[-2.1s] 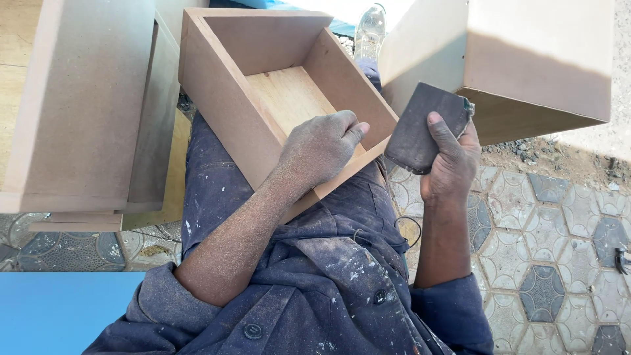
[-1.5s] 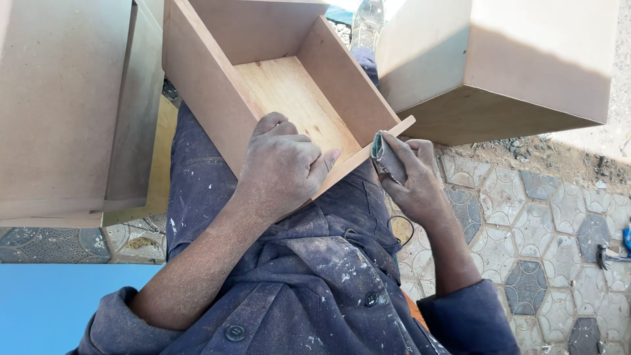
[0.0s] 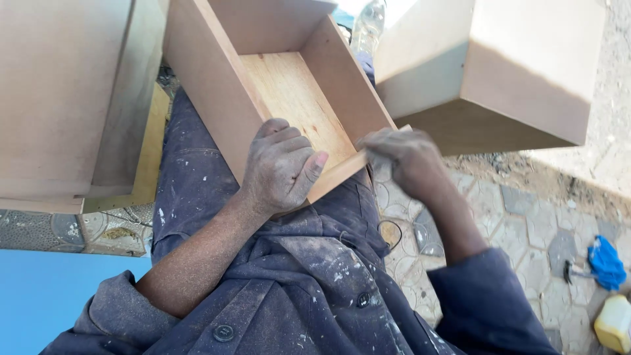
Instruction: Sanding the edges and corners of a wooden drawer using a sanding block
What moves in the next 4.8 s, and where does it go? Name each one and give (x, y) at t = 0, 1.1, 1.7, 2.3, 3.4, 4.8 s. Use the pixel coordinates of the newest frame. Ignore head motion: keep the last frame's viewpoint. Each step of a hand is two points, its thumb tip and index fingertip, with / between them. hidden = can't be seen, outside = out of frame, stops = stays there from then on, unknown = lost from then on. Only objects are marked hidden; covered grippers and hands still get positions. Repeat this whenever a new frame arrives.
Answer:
open wooden drawer: (278, 95) (281, 93) (300, 87) (311, 83) (323, 82) (321, 81)
folded sandpaper block, dark with teal backing: (381, 153) (387, 141) (386, 154) (313, 205) (360, 201) (346, 193)
left hand: (326, 148)/(305, 167) (328, 139)/(308, 152) (329, 127)/(307, 150) (335, 122)/(309, 146) (339, 142)/(308, 162) (336, 133)/(315, 157)
right hand: (382, 146)/(361, 142) (382, 150)/(369, 138) (357, 175)/(381, 139) (305, 214)/(328, 171) (344, 174)/(373, 160) (341, 178)/(370, 155)

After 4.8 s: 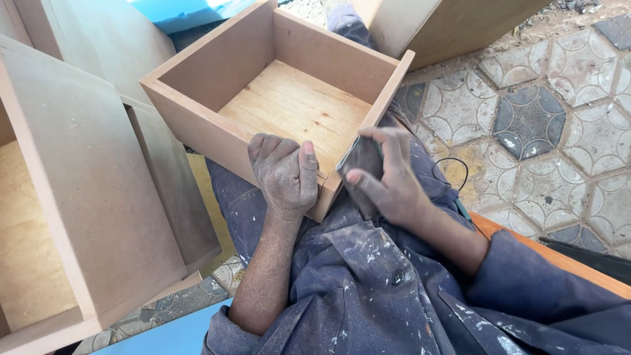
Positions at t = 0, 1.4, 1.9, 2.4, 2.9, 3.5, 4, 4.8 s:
open wooden drawer: (276, 105) (272, 120) (271, 125) (273, 135) (274, 125) (294, 126) (311, 107) (284, 117)
folded sandpaper block, dark with teal backing: (363, 174) (384, 143) (372, 178) (378, 132) (394, 140) (410, 120) (409, 113) (387, 162)
left hand: (307, 142)/(313, 166) (315, 143)/(313, 163) (323, 146)/(320, 165) (340, 142)/(331, 160) (348, 143)/(342, 144) (334, 126)/(332, 142) (332, 122)/(323, 146) (321, 118)/(315, 136)
right hand: (346, 167)/(365, 125) (366, 162)/(365, 157) (364, 188)/(363, 189) (385, 143)/(368, 141) (402, 139)/(379, 144) (410, 123)/(385, 124) (398, 128)/(379, 113) (386, 147)/(361, 153)

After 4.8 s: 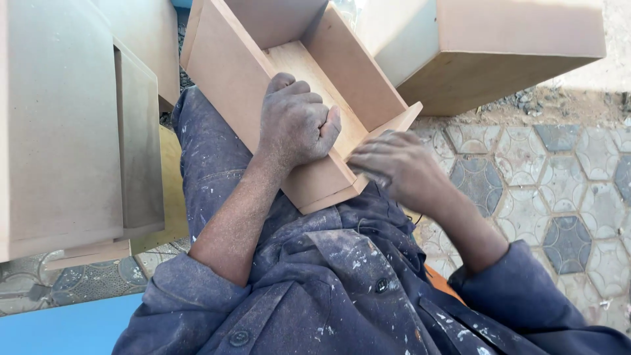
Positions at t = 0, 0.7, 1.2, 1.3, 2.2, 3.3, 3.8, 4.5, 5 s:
open wooden drawer: (298, 93) (299, 84) (307, 82) (307, 84) (299, 84) (289, 91) stops
folded sandpaper block, dark with teal backing: (375, 172) (376, 166) (371, 168) (381, 154) (361, 196) (407, 163) (398, 165) (396, 179) (373, 173)
left hand: (335, 105)/(319, 124) (333, 95)/(313, 119) (334, 90)/(311, 118) (333, 89)/(311, 117) (325, 81)/(313, 115) (328, 87)/(315, 118) (338, 106)/(323, 128) (334, 103)/(327, 124) (335, 98)/(327, 127)
right hand: (378, 157)/(352, 157) (368, 165)/(355, 142) (364, 170)/(363, 137) (373, 158)/(381, 120) (351, 185)/(348, 165) (396, 156)/(411, 138) (391, 144)/(393, 134) (380, 156)/(396, 144) (387, 146)/(384, 130)

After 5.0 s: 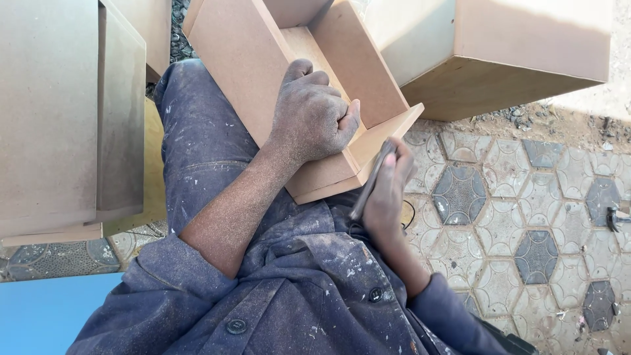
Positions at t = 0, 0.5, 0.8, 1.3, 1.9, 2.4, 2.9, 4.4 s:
folded sandpaper block, dark with teal backing: (375, 179) (381, 171) (396, 148) (393, 148) (410, 172) (417, 172) (429, 159) (359, 201)
right hand: (394, 155)/(391, 138) (394, 150)/(387, 134) (412, 134)/(407, 128) (408, 129)/(415, 134) (419, 166)/(416, 156) (428, 168)/(425, 156) (413, 165)/(440, 155) (355, 200)/(358, 198)

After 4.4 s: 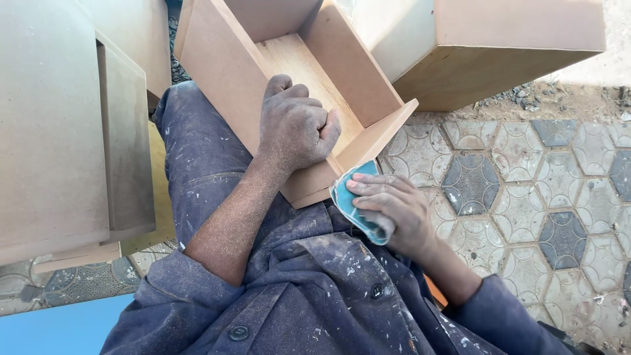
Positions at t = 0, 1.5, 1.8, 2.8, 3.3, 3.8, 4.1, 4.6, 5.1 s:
open wooden drawer: (294, 89) (295, 91) (293, 90) (287, 96) (288, 96) (293, 92) (303, 89) stops
folded sandpaper block, dark with teal backing: (361, 201) (360, 207) (394, 157) (392, 122) (397, 119) (400, 130) (377, 180) (391, 165) (392, 160)
right hand: (356, 201)/(359, 199) (346, 205)/(360, 189) (382, 166)/(391, 151) (392, 123)/(392, 125) (397, 123)/(390, 118) (398, 140)/(391, 126) (371, 178)/(365, 170) (384, 165)/(378, 159) (381, 167)/(378, 160)

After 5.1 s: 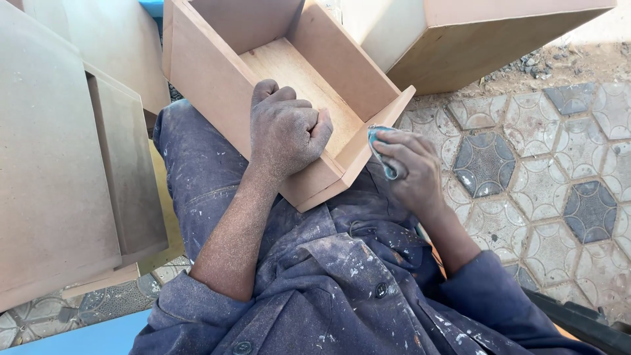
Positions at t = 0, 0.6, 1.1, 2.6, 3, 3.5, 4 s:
open wooden drawer: (285, 93) (281, 95) (280, 93) (276, 94) stops
folded sandpaper block, dark with teal backing: (385, 153) (378, 170) (376, 172) (361, 182) (374, 173) (401, 152) (391, 150)
right hand: (375, 161)/(370, 155) (365, 181)/(358, 173) (362, 182)/(360, 178) (352, 182)/(350, 174) (358, 184)/(369, 158) (388, 168)/(392, 134) (388, 161)/(377, 143)

